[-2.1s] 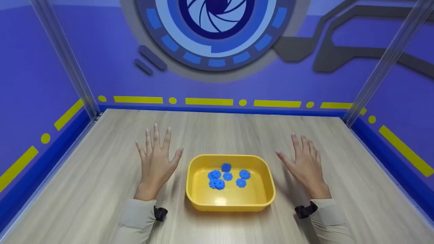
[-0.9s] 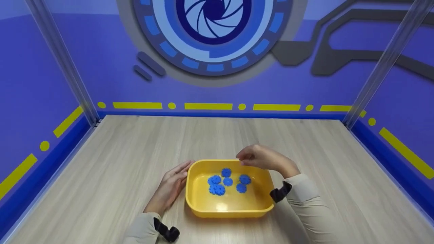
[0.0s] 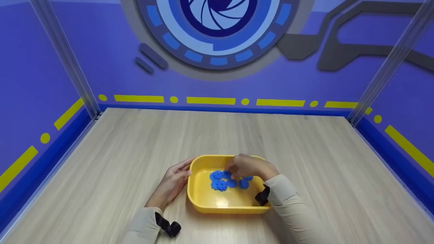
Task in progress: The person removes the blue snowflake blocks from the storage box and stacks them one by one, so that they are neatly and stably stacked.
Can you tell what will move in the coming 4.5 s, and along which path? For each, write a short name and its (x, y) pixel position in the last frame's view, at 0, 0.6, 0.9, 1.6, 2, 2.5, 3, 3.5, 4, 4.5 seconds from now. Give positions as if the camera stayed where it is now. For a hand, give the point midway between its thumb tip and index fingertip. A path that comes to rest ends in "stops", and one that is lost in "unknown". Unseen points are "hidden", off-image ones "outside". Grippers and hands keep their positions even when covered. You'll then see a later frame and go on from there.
blue snowflake block: (227, 175) (226, 180) (227, 181) (231, 182) (236, 178) (242, 167) (256, 155) (276, 157) (286, 164) (289, 172)
right hand: (231, 178) (230, 182) (230, 183) (234, 181) (238, 176) (245, 167) (260, 156) (281, 156) (291, 164) (293, 171)

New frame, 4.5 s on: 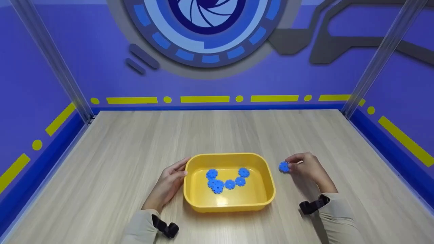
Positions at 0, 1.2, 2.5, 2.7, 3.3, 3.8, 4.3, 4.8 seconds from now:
right hand: (289, 166) (290, 167) (264, 155) (257, 157) (239, 172) (233, 183) stops

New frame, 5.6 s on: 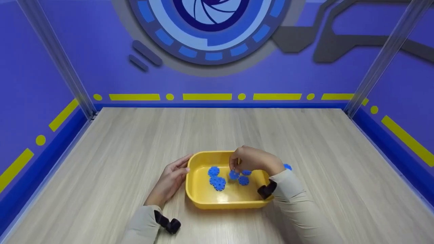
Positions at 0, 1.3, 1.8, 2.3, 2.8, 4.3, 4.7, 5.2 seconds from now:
blue snowflake block: (234, 175) (262, 154) (278, 157) (287, 163) (287, 167) stops
right hand: (237, 174) (266, 155) (284, 157) (292, 163) (291, 166) (282, 153) (263, 152) (240, 163)

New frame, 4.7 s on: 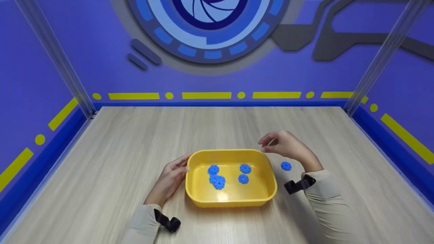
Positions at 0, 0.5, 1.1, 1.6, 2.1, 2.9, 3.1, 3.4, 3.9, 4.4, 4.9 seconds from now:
blue snowflake block: (220, 182) (220, 182) (220, 182) (219, 183) (221, 182) (234, 174) (237, 170) (243, 166) (258, 158) (276, 159) (285, 163)
right hand: (263, 150) (239, 161) (225, 176) (222, 184) (226, 181) (238, 173) (240, 170) (245, 165) (262, 158) (281, 160) (289, 162)

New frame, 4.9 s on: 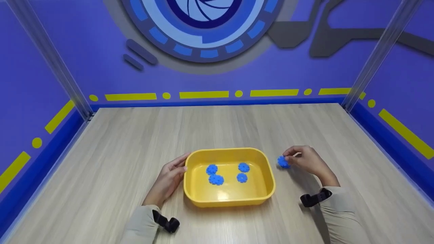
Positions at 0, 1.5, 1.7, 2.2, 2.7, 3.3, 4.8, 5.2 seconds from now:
right hand: (288, 160) (289, 161) (287, 159) (279, 152) (256, 151) (229, 164) (218, 180) (222, 178)

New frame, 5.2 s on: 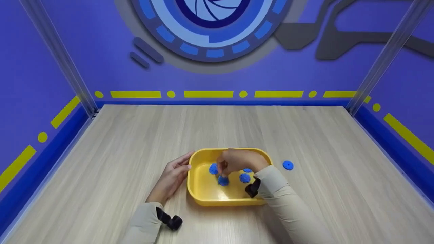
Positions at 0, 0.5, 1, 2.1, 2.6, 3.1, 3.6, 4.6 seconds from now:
blue snowflake block: (222, 178) (231, 167) (249, 155) (283, 159) (288, 163) stops
right hand: (225, 177) (234, 167) (252, 155) (286, 158) (292, 161) (292, 162) (292, 162) (281, 149)

